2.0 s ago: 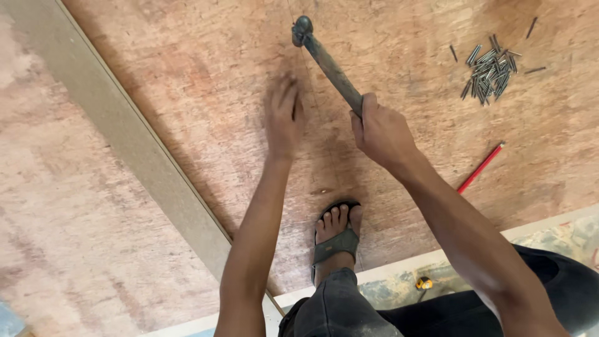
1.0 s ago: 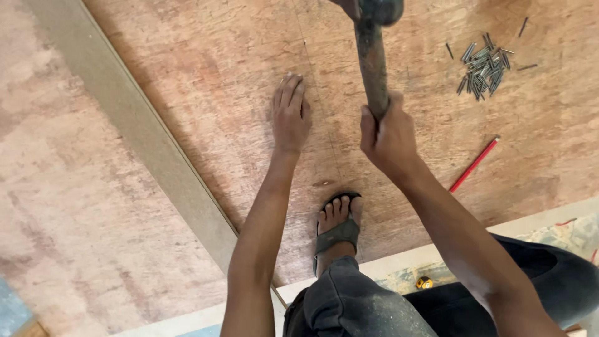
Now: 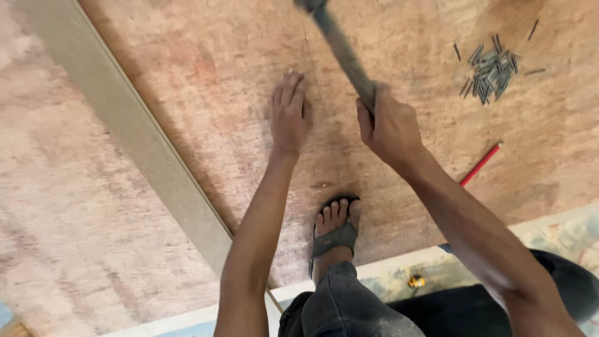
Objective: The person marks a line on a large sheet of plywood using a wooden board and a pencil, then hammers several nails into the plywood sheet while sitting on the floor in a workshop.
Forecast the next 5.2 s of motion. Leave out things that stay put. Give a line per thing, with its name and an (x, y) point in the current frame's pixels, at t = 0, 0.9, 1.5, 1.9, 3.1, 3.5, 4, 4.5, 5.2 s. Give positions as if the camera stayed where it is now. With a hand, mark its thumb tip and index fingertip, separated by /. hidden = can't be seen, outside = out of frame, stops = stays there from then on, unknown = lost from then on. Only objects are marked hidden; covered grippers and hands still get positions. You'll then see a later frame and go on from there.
ball-peen hammer with wooden handle: (346, 56) (346, 65) (378, 76) (377, 97) (384, 110) (386, 109) (368, 119) (362, 124) (369, 123)
right hand: (360, 105)/(373, 94) (364, 101)/(375, 97) (379, 125)/(376, 121) (372, 134)/(372, 129) (375, 128)/(376, 134) (377, 133)/(379, 135) (382, 156)/(393, 141) (383, 162)/(395, 149) (382, 167)/(395, 154)

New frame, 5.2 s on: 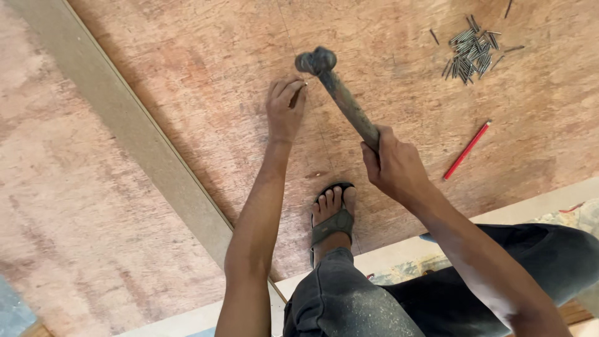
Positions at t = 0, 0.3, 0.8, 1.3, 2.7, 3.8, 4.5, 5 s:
ball-peen hammer with wooden handle: (348, 105) (349, 102) (356, 108) (359, 109) (337, 104) (355, 105) (347, 117) (364, 108)
left hand: (304, 89)/(301, 84) (303, 91)/(300, 85) (302, 146)/(303, 126) (306, 156)/(306, 134) (305, 157)/(304, 135) (306, 158)/(304, 135) (306, 159)/(306, 136) (310, 155)/(310, 131)
right hand: (364, 145)/(376, 132) (365, 144)/(378, 131) (366, 150)/(378, 134) (362, 146)/(374, 134) (353, 148)/(365, 142) (358, 141)/(369, 127) (357, 148)/(367, 136) (368, 137)/(375, 135)

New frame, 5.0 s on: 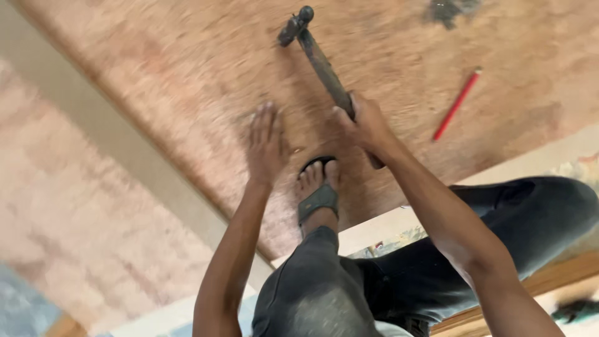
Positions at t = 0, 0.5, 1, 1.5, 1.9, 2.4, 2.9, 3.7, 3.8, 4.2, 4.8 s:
ball-peen hammer with wooden handle: (329, 80) (512, 73) (524, 70) (496, 105) (484, 143) (415, 227) (403, 231) (390, 239) (393, 236) (389, 229) (384, 235)
left hand: (283, 137)/(278, 112) (298, 121)/(286, 88) (469, 22)/(466, 16) (382, 154)/(385, 146) (335, 218)/(335, 216) (337, 210)/(338, 209) (340, 208)/(339, 206) (342, 212)/(342, 210) stops
right hand: (337, 111)/(345, 107) (489, 91)/(486, 97) (518, 71)/(500, 98) (513, 72)/(489, 95) (497, 135)/(480, 141) (413, 239)/(416, 242) (404, 248)/(411, 248) (410, 257)/(418, 249) (412, 260)/(419, 249) (407, 255)/(415, 244) (403, 252)/(413, 243)

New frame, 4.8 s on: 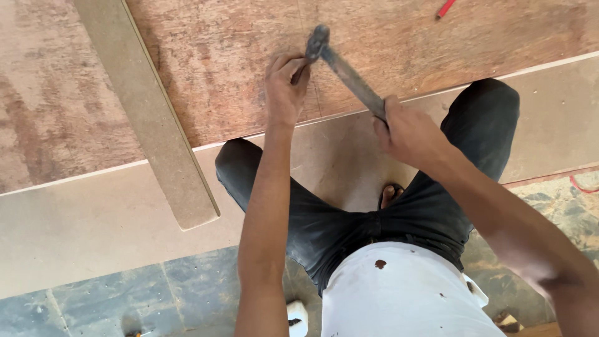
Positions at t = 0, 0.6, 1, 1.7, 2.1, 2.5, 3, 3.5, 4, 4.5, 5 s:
ball-peen hammer with wooden handle: (356, 82) (362, 68) (352, 81) (346, 89) (360, 76) (348, 79) (369, 72) (346, 93) (351, 82) (340, 88) (361, 50)
left hand: (308, 66)/(306, 60) (305, 69)/(306, 62) (286, 79)/(288, 69) (283, 79)/(286, 69) (286, 80)/(288, 70) (304, 120)/(300, 98) (304, 127)/(298, 102) (305, 123)/(300, 100) (304, 120)/(299, 97) (304, 121)/(295, 97) (315, 99)/(309, 77)
right hand: (377, 117)/(391, 103) (383, 120)/(398, 104) (371, 120)/(387, 108) (363, 127)/(377, 114) (374, 122)/(385, 109) (369, 124)/(381, 108) (371, 121)/(385, 109) (366, 128)/(381, 121) (363, 124)/(376, 114) (357, 129)/(370, 118) (351, 69)/(352, 82)

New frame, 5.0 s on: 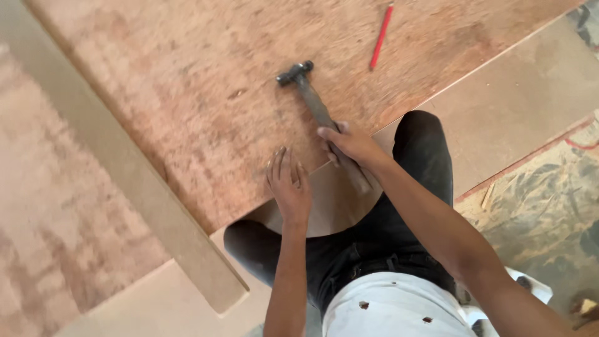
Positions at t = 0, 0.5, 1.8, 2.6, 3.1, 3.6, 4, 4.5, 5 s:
ball-peen hammer with wooden handle: (321, 114) (300, 36) (306, 56) (308, 60) (308, 62) (308, 61) (307, 61) (286, 66) (283, 71)
small steel nail: hidden hidden (239, 64) (247, 76) (249, 79) (251, 82) stops
left hand: (299, 162)/(288, 147) outside (240, 65)/(235, 57) (246, 81)/(244, 77) (250, 84)/(247, 80) stops
right hand: (319, 130)/(324, 139) (313, 64)/(308, 76) (310, 66)/(308, 75) (308, 68)/(307, 78) (307, 68)/(306, 79) (308, 67)/(306, 78) (307, 68)/(307, 79) (308, 92)/(313, 79) (312, 102)/(317, 86)

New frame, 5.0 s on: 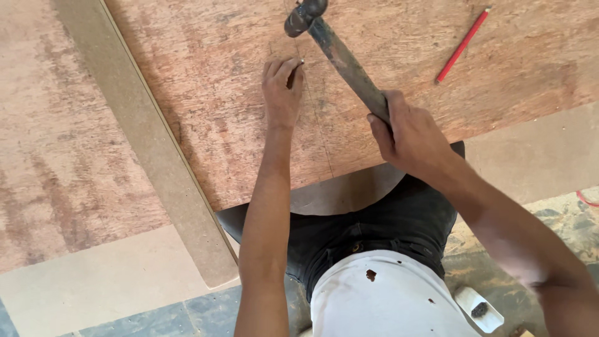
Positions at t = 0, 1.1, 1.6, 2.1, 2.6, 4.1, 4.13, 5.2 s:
ball-peen hammer with wooden handle: (350, 71) (348, 70) (365, 69) (338, 82) (333, 92) (339, 88) (340, 85) (344, 49)
left hand: (301, 67)/(300, 60) (299, 70)/(297, 65) (298, 74)/(297, 66) (287, 103)/(286, 91) (286, 103)/(286, 93) (286, 100)/(287, 90) (286, 100)/(286, 90) outside
right hand: (371, 118)/(384, 101) (369, 118)/(383, 101) (372, 117)/(387, 97) (362, 119)/(377, 109) (358, 125)/(371, 116) (365, 118)/(375, 106) (364, 116)/(374, 106) (357, 80)/(356, 83)

